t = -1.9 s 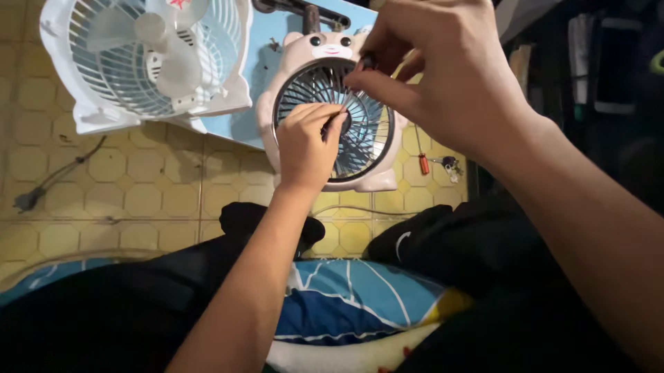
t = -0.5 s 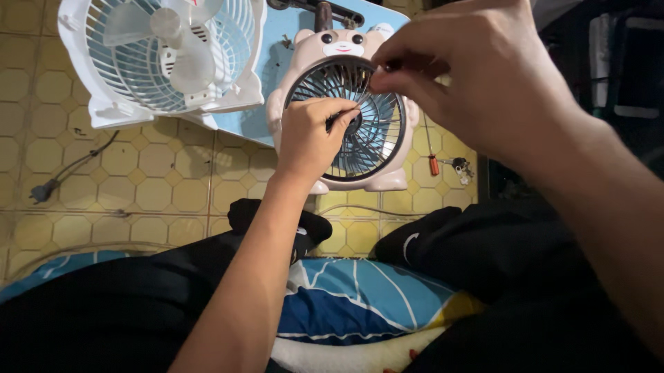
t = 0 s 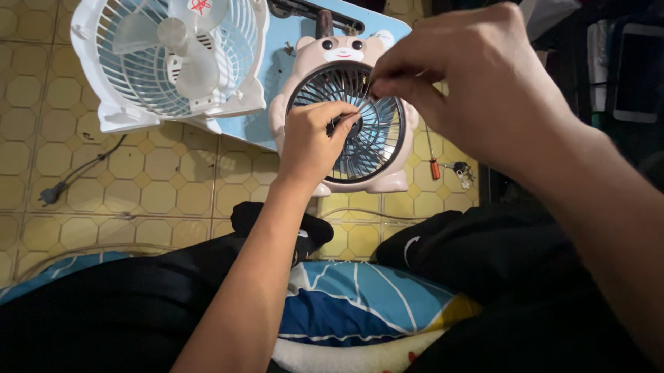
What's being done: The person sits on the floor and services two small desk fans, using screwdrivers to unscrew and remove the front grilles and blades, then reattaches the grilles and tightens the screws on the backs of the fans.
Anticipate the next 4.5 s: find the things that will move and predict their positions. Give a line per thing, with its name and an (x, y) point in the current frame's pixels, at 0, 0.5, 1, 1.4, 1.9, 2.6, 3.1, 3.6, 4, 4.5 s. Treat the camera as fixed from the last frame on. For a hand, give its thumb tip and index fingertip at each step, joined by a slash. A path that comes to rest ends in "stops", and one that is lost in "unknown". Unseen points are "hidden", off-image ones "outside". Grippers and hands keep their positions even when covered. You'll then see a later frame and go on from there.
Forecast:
orange-handled screwdriver: (371, 91) (372, 87) (374, 91) (379, 95) (387, 103) (364, 81) (368, 83) (376, 86) stops
left hand: (357, 116)/(353, 112) (352, 114)/(351, 109) (355, 118)/(353, 113) (351, 116)/(352, 110) (351, 124)/(353, 115) (351, 116)/(350, 112) (350, 116)/(352, 111) (353, 119)/(350, 114) (351, 120)/(350, 119) (351, 142)/(347, 115)
right hand: (384, 89)/(391, 72) (378, 86)/(379, 69) (371, 99)/(379, 80) (374, 112)/(373, 79) (360, 114)/(369, 72) (364, 86)/(363, 62) (357, 83)/(388, 72) (357, 71)/(383, 74) (384, 90)/(385, 80) (369, 76)/(400, 80)

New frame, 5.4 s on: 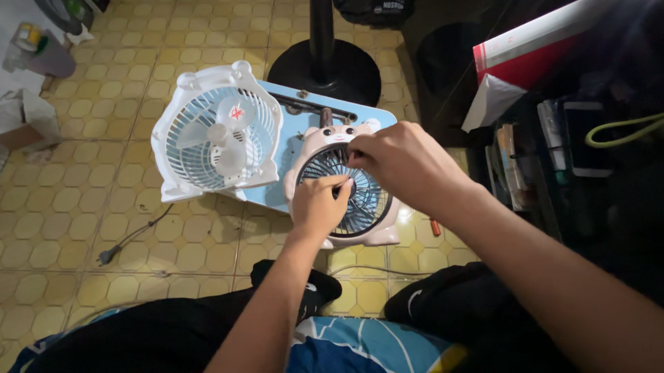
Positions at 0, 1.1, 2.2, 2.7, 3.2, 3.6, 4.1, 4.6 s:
orange-handled screwdriver: (355, 162) (348, 168) hidden (353, 168) (347, 160) (352, 171) (380, 90) (372, 108)
left hand: (351, 182)/(347, 179) (349, 183)/(350, 181) (352, 177)/(346, 182) (351, 180)/(348, 186) (342, 184)/(341, 194) (350, 192)/(346, 190) (348, 211)/(351, 190) (345, 210)/(347, 199)
right hand: (355, 164)/(360, 157) (351, 172)/(343, 154) (340, 159)/(363, 148) (349, 171)/(342, 158) (341, 166)/(343, 152) (344, 176)/(343, 162) (399, 102)/(400, 105) (385, 113)/(390, 106)

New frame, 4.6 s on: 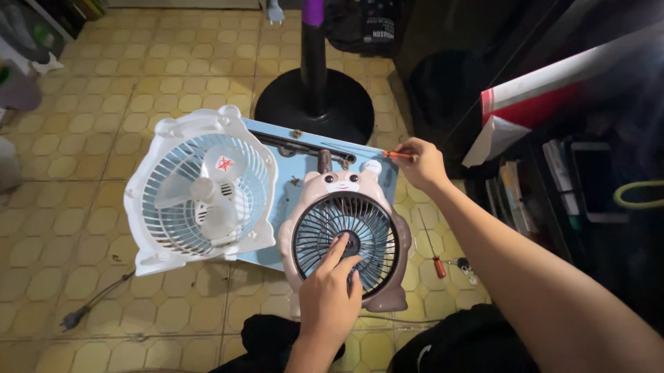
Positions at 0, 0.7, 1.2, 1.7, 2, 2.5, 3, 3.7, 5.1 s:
round white grille cap: (371, 168) (371, 165) (372, 157) (371, 193) (362, 246) (351, 245) stops
left hand: (355, 274)/(357, 260) (350, 271)/(340, 239) (347, 267)/(333, 237) (353, 270)/(338, 246) (359, 277)/(338, 245) (359, 278)/(338, 243) (360, 274)/(333, 239) (363, 274)/(347, 235) (365, 273)/(333, 235)
right hand: (390, 155)/(394, 148) (377, 174)/(366, 157) (375, 169)/(372, 147) (383, 210)/(373, 174) (367, 261)/(365, 232) (355, 254)/(354, 234) (355, 253)/(350, 233) (359, 254)/(373, 243) (356, 255)/(342, 233)

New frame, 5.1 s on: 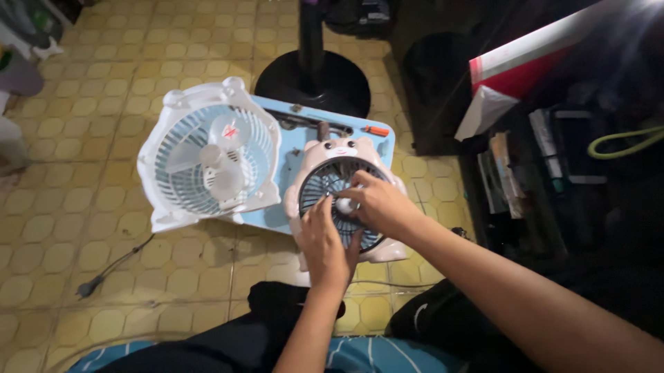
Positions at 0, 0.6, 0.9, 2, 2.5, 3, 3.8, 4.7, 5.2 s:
pink bear-shaped front grille: (345, 203) (345, 203) (345, 203) (345, 203) (345, 203) (340, 199) (346, 178) (343, 198) (343, 198)
round white grille cap: (345, 204) (346, 204) (348, 203) (346, 200) (345, 198) (340, 199) (347, 178) hidden hidden
left hand: (359, 233)/(329, 197) (361, 233)/(330, 195) (358, 234)/(332, 195) (359, 229)/(329, 193) (356, 228)/(331, 192) (314, 223)/(270, 213) (325, 210)/(281, 196) (393, 121)/(390, 116) (385, 133)/(385, 130)
right hand: (351, 217)/(338, 196) (351, 212)/(338, 197) (351, 212)/(342, 195) (355, 205)/(342, 191) (353, 203)/(342, 186) (378, 201)/(400, 190) (397, 189)/(412, 170) (396, 129)/(401, 130) (387, 120)/(395, 105)

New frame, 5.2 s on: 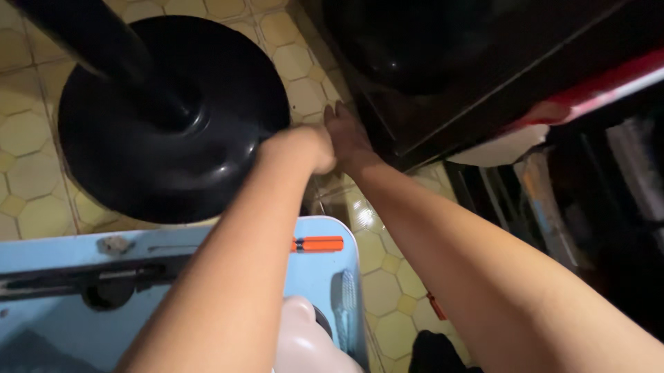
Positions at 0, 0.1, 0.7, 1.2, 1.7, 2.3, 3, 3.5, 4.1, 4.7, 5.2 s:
pink bear-shaped front grille: (306, 350) (306, 350) (306, 350) (306, 350) (306, 350) (306, 350) (306, 350) (275, 332) outside outside outside
left hand: (322, 165)/(319, 150) (325, 164)/(322, 150) (289, 147)/(280, 122) (229, 151)/(218, 135) outside outside outside outside outside outside outside
right hand: (318, 127)/(323, 96) (321, 131)/(328, 119) (321, 128)/(320, 125) (299, 116)/(293, 124) outside (191, 368)/(191, 363) (130, 281)/(136, 269) (335, 295)/(357, 268) (367, 297)/(383, 267) outside outside

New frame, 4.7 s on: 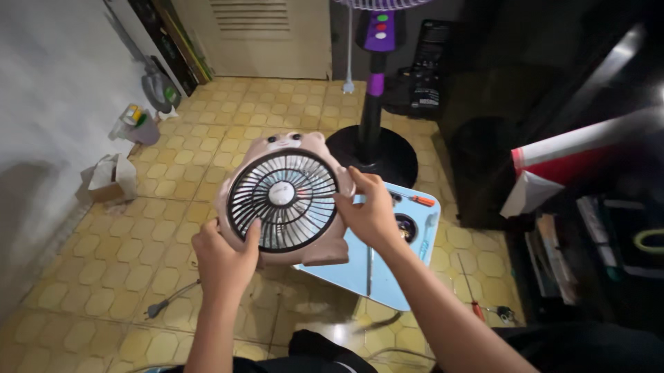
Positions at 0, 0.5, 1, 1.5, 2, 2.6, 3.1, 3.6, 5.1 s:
pink bear-shaped front grille: (283, 196) (280, 203) (282, 203) (283, 204) (279, 203) (280, 203) (278, 198) (216, 177) (272, 197)
round white grille cap: (281, 194) (273, 200) (279, 198) (283, 199) (279, 199) (277, 201) (271, 195) (190, 185) (255, 193)
white fan body with blades: (293, 192) (293, 192) (293, 192) (293, 192) (293, 192) (293, 192) (293, 192) (285, 210) (306, 219)
left hand: (260, 225)/(220, 219) (258, 230)/(228, 226) (258, 231)/(230, 221) (262, 236)/(237, 229) (263, 235)/(236, 224) (268, 240)/(239, 234) (292, 266)/(243, 214) (228, 233)/(203, 211) (254, 253)/(241, 215)
right hand: (339, 196)/(351, 166) (324, 211)/(337, 179) (325, 208)/(342, 183) (329, 207)/(338, 190) (329, 208)/(344, 189) (315, 220)/(335, 223) (318, 214)/(339, 195) (301, 212)/(283, 188) (341, 195)/(337, 192)

